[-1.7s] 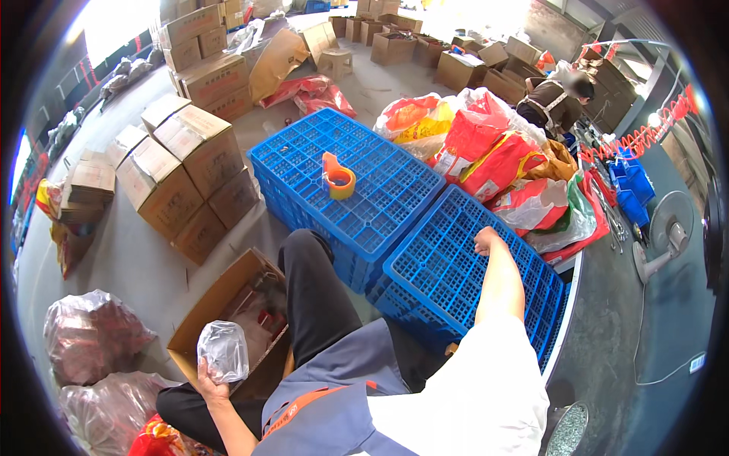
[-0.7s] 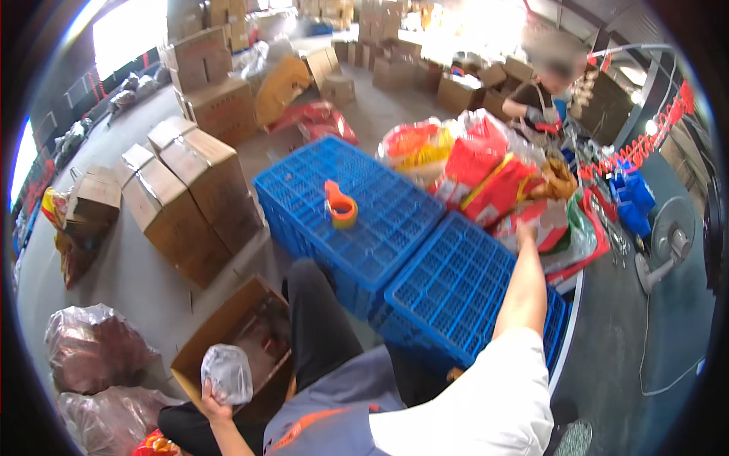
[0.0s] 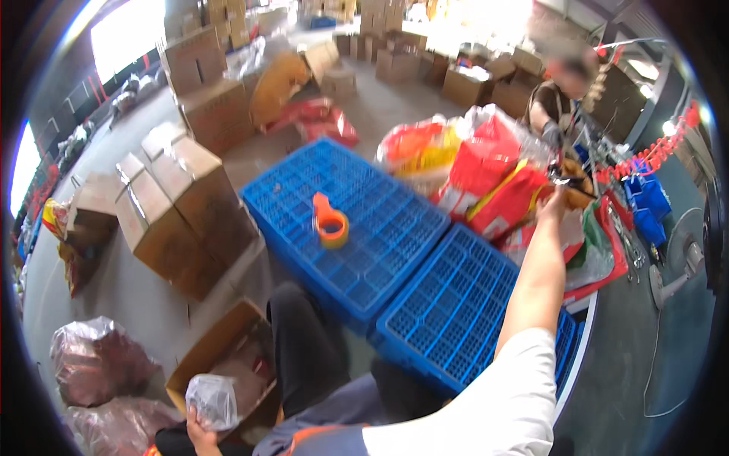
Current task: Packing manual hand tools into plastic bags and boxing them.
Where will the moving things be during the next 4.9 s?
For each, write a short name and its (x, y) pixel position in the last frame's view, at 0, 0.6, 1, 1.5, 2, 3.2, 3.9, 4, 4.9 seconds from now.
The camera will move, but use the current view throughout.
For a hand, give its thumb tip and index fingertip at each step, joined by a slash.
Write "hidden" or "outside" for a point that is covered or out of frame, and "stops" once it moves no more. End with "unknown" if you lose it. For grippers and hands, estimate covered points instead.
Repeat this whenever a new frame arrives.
clear plastic bag: (212, 401) (216, 385) (152, 377) (210, 426) (222, 425) (198, 378) (220, 389) (221, 384) (240, 377)
red caulking gun: (560, 173) (544, 203) (340, 382) (192, 397) (283, 371) (261, 374) (242, 381) (242, 378) hidden
left hand: (192, 406)/(195, 398) (189, 385)/(191, 377) (240, 418)/(231, 381) (226, 417)/(225, 412) (245, 426)/(241, 419) (256, 441)/(250, 425) (227, 408)/(215, 398) (226, 404)/(211, 393) (246, 389)/(235, 375)
right hand: (551, 179)/(556, 181) (548, 214)/(545, 216) (359, 329)/(357, 312) (261, 441)/(230, 410) (282, 377)/(275, 368) (270, 376)/(268, 365) (238, 374)/(225, 372) (240, 369)/(228, 366) (261, 348)/(255, 331)

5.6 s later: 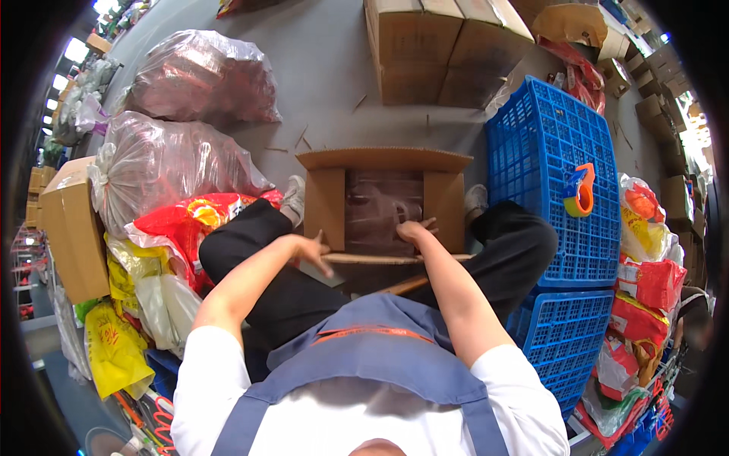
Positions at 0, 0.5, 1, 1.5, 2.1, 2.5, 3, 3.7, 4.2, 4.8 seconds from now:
orange and blue tape dispenser: (579, 190) (579, 190) (579, 190) (590, 195) (365, 206) (371, 199) (367, 201) (368, 203) (470, 212) hidden
left hand: (331, 269)/(328, 243) (337, 220)/(302, 211) (303, 201)/(294, 202) (313, 205)/(302, 194) (321, 207)/(305, 192) (344, 194)/(351, 197) (279, 204)/(280, 208) (324, 194)/(307, 199) (407, 208)/(389, 183) (455, 240)/(465, 212)
right hand: (397, 219)/(413, 223) (400, 214)/(408, 198) (384, 218)/(398, 196) (575, 176)/(587, 192) (375, 189)/(384, 198) (385, 184)/(387, 193) (372, 197)/(387, 196) (381, 199)/(395, 198) (480, 209)/(493, 209) (471, 212)/(475, 217)

